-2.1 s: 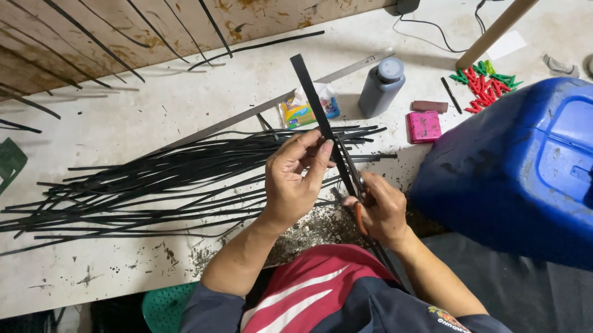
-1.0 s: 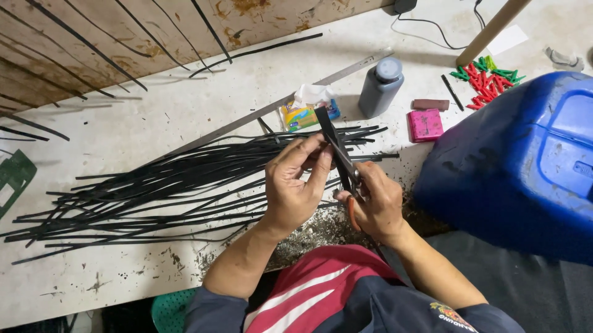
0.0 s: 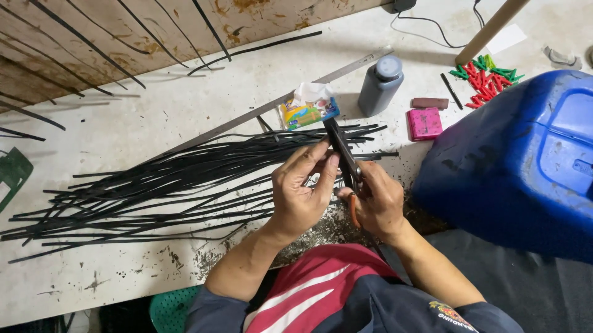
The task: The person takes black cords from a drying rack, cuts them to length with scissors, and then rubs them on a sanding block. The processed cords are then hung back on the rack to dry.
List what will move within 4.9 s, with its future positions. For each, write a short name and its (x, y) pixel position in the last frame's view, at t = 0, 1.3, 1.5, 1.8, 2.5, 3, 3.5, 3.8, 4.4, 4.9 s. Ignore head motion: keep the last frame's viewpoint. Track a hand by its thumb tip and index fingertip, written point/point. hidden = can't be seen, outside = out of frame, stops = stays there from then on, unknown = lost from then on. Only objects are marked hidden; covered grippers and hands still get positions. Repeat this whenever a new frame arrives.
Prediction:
flat black cord: (347, 178) (345, 175) (345, 174) (345, 174) (347, 175) (344, 177) (342, 189) (342, 193) (358, 193) (364, 199)
orange-handled scissors: (353, 174) (353, 174) (353, 173) (353, 174) (354, 175) (360, 172) (353, 162) (357, 160) hidden hidden
left hand: (334, 161)/(336, 140) (327, 153)/(331, 134) (328, 154)/(332, 136) (330, 156)/(332, 139) (330, 157)/(334, 140) (329, 153)/(331, 140) (327, 155)/(324, 139) (328, 153)/(323, 143) (337, 161)/(332, 158) (345, 173)/(342, 171)
right hand: (334, 189)/(349, 163) (333, 189)/(349, 161) (334, 189)/(348, 162) (334, 190)/(348, 163) (336, 189)/(349, 165) (345, 186)/(354, 165) (343, 172)/(354, 156) (343, 172)/(354, 159) (343, 172)/(345, 160) (340, 174)/(338, 183)

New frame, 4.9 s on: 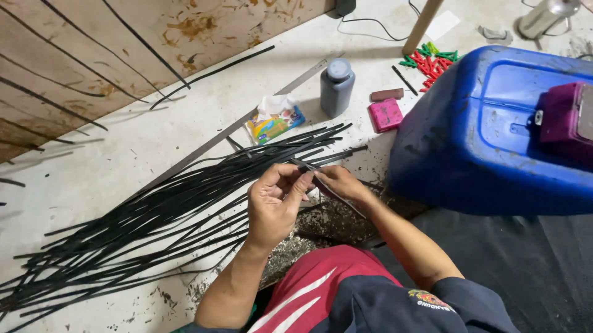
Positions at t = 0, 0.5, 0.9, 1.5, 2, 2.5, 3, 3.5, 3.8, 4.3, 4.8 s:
flat black cord: (339, 197) (365, 189) (419, 227) (546, 237) outside outside outside outside outside outside outside
left hand: (310, 176)/(307, 175) (353, 180)/(340, 157) (420, 217)/(406, 211) (518, 223)/(509, 212) (564, 202)/(558, 191) outside outside (572, 107)/(565, 105) outside outside/(588, 108) (585, 117)/(589, 112)
right hand: (315, 177)/(316, 186) (375, 203)/(369, 200) (419, 231)/(417, 229) (579, 269)/(577, 267) outside outside outside outside outside outside outside

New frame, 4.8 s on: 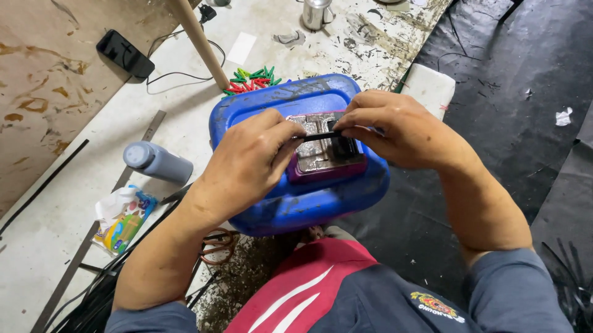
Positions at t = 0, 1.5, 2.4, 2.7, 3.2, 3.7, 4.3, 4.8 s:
flat black cord: (321, 136) (320, 137) (341, 132) (339, 132) (346, 132) (344, 134) (339, 135) (348, 133)
left hand: (300, 143)/(303, 136) (299, 146)/(300, 144) (325, 139)/(318, 143) (325, 137)/(323, 144) (323, 136)/(321, 145) stops
right hand: (347, 132)/(337, 129) (344, 131)/(344, 129) (355, 131)/(354, 128) (346, 131)/(348, 129) (365, 126)/(369, 123) (357, 127)/(363, 125) (345, 128)/(351, 128) (365, 127)/(370, 124)

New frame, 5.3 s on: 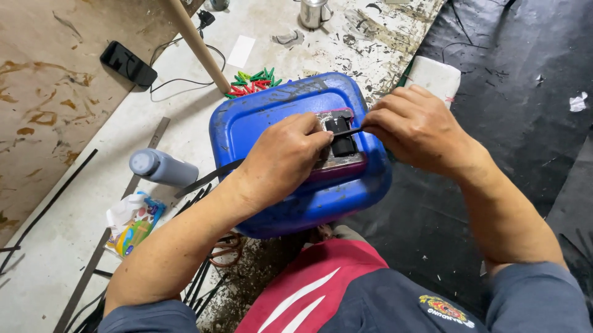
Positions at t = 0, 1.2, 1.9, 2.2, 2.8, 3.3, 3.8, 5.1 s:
right hand: (362, 125)/(367, 122) (347, 128)/(354, 127) (347, 127)/(355, 127) (365, 127)/(371, 124) (373, 124)/(377, 122) (347, 130)/(356, 129) (348, 130)/(356, 128) (354, 132)/(361, 130)

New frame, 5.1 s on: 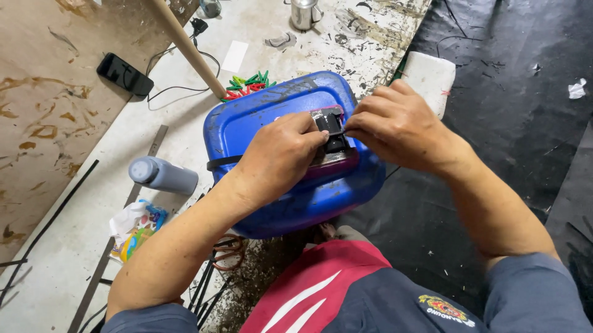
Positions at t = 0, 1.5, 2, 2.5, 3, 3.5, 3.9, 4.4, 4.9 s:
right hand: (345, 129)/(352, 127) (335, 131)/(345, 129) (335, 131)/(344, 129) (352, 128)/(358, 125) (356, 126)/(365, 125) (334, 131)/(343, 129) (360, 126)/(366, 122) (360, 122)/(368, 119) (336, 127)/(346, 125)

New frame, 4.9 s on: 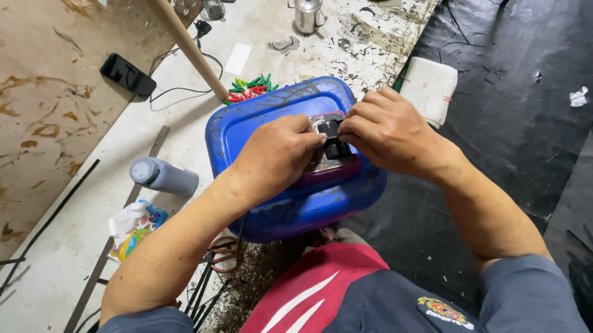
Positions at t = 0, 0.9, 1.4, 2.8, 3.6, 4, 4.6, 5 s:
flat black cord: (334, 138) (348, 130) (344, 131) (337, 133) (336, 132) (348, 131) (361, 128) (366, 128)
left hand: (314, 142)/(314, 150) (311, 142)/(312, 147) (309, 143)/(310, 146) (310, 140)/(313, 142) (312, 137)/(312, 144) (312, 142)/(330, 136) (325, 136)/(344, 131) (322, 135)/(348, 128)
right hand: (339, 133)/(348, 130) (359, 125)/(367, 121) (354, 125)/(363, 122) (346, 129)/(354, 127) (342, 128)/(354, 126) (355, 126)/(366, 124) (370, 124)/(380, 120) (377, 123)/(386, 121)

